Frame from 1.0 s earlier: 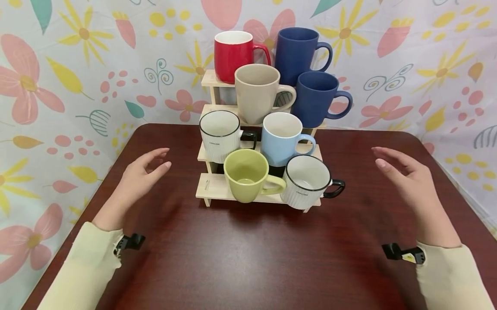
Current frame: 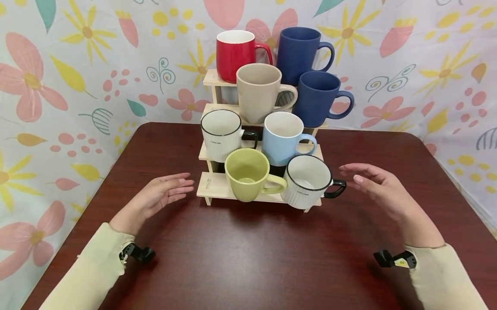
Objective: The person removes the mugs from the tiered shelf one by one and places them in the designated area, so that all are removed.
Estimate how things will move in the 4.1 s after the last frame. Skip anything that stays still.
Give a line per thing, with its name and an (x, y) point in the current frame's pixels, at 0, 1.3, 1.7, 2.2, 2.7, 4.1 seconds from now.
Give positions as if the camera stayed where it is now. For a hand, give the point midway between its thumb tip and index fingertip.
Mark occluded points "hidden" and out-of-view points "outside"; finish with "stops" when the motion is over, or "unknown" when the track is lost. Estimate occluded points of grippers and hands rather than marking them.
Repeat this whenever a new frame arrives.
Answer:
white ribbed mug with black handle: (307, 182) (307, 182) (307, 182) (307, 182) (309, 182) (358, 167)
left hand: (195, 178) (208, 189) stops
right hand: (355, 174) (346, 182) (345, 185) (344, 188) (346, 187) (405, 175)

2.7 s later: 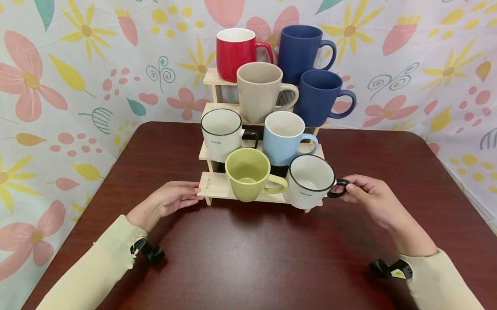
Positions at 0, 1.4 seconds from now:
white ribbed mug with black handle: (310, 182) (360, 167)
right hand: (347, 188) (408, 175)

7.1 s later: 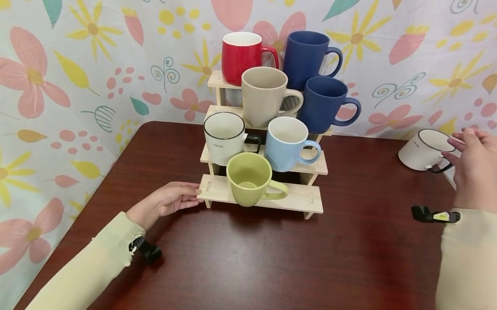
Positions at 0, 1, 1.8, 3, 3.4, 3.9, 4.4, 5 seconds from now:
right hand: (473, 129) (401, 154) (327, 179) (286, 191) stops

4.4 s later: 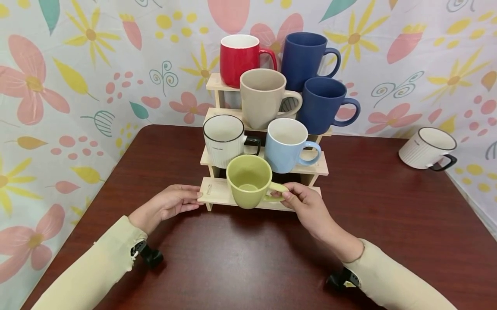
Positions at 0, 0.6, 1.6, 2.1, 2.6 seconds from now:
yellow-green mug: (249, 182) (251, 183) (273, 186) (304, 176) (338, 170)
right hand: (286, 192) (288, 194) (320, 197) (354, 192) (390, 191)

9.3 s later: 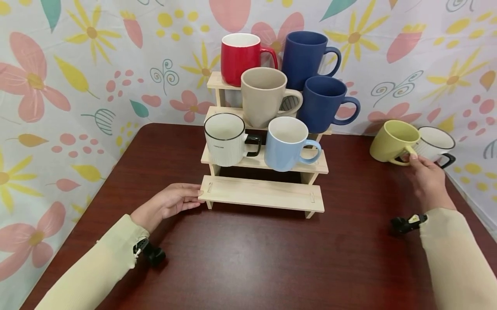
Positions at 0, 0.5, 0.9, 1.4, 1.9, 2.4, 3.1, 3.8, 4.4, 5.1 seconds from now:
light blue mug: (286, 144) (286, 144) (286, 144) (286, 144) (286, 144) (286, 144) (285, 144) (289, 145) (325, 151) (366, 156)

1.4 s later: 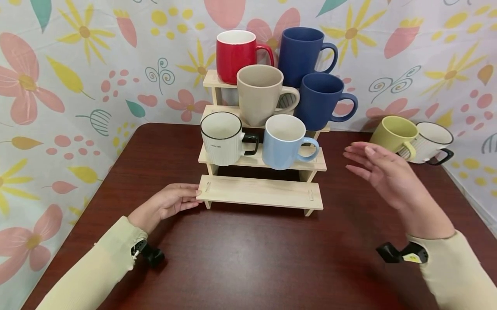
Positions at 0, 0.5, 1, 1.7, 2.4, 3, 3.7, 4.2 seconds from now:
light blue mug: (283, 142) (283, 142) (283, 142) (283, 142) (287, 143) (323, 149) (364, 153) (367, 150)
right hand: (366, 149) (322, 141) (317, 142) (316, 146) (321, 151) (361, 164) (405, 171) (403, 166)

